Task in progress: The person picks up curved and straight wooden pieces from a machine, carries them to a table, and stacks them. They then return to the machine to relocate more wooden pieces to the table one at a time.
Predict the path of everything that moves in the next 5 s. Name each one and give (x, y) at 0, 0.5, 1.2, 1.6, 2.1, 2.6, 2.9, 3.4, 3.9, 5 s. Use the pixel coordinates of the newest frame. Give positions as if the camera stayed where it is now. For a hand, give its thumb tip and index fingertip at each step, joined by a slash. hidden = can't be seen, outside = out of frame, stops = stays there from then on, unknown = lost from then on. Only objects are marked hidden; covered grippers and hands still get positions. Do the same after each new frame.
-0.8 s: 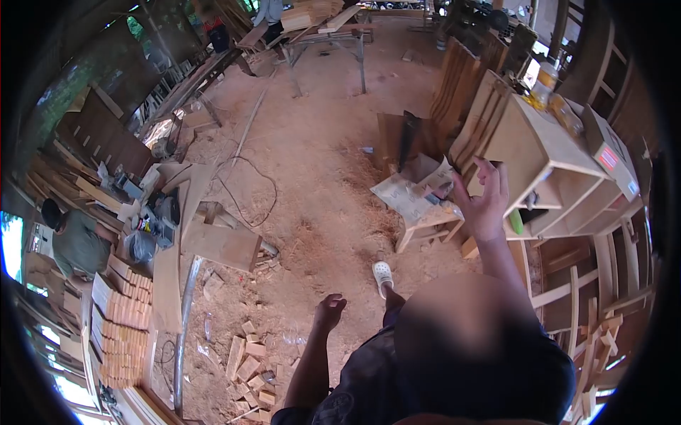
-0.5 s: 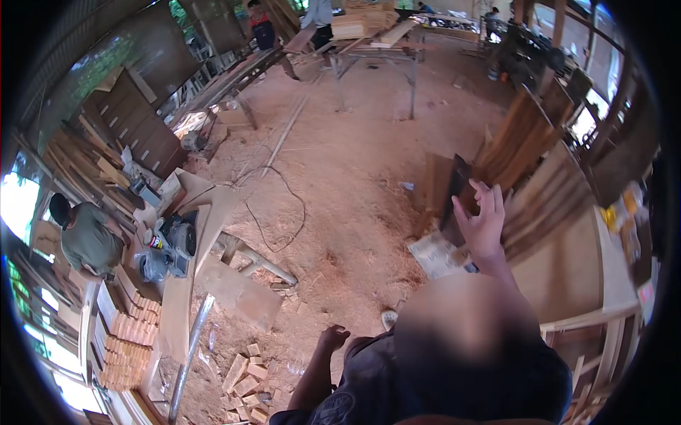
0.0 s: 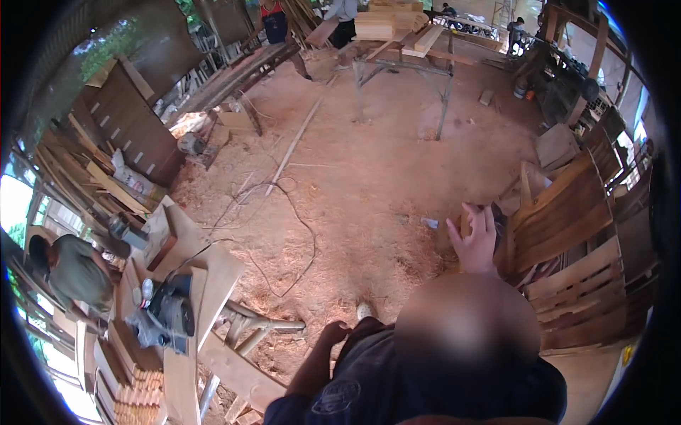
left hand: (352, 330)/(347, 326) (313, 243)/(317, 245) (258, 201)/(257, 203) (228, 191)/(229, 195) (191, 170)/(192, 173) (163, 173)/(164, 175) (161, 170)/(162, 172) (156, 156)/(156, 157) (152, 154)/(152, 156) (160, 123)/(160, 123)
right hand: (453, 221)/(465, 205) (382, 138)/(384, 121) (319, 145)/(326, 144) (305, 145)/(308, 146) (201, 111)/(203, 110) (223, 150)/(229, 150) (199, 146)/(201, 146) (181, 122)/(184, 122) (168, 158)/(170, 159) (176, 125)/(179, 126)

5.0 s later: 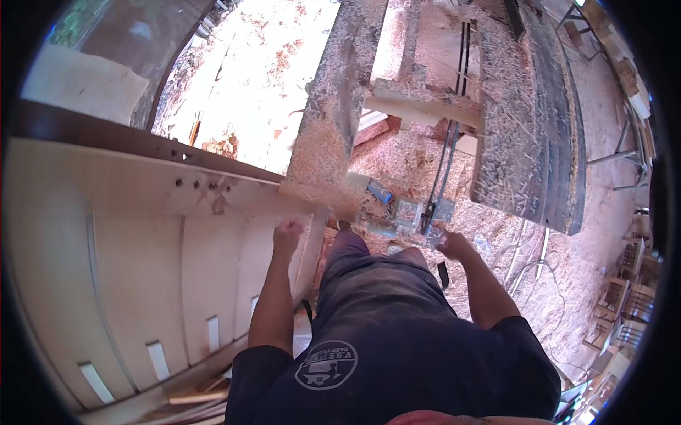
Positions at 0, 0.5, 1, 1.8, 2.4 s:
curved pale wooden piece with a slot: hidden (304, 111) (326, 100) (284, 71) (350, 57)
left hand: (300, 225)/(300, 222) (288, 123)/(286, 124) (312, 117)/(306, 107) (271, 94)/(267, 97) (306, 119)/(304, 118)
right hand: (436, 247)/(442, 241) (330, 78)/(330, 64) (325, 74)/(332, 63) (319, 73)/(329, 59) (329, 62)/(346, 51)

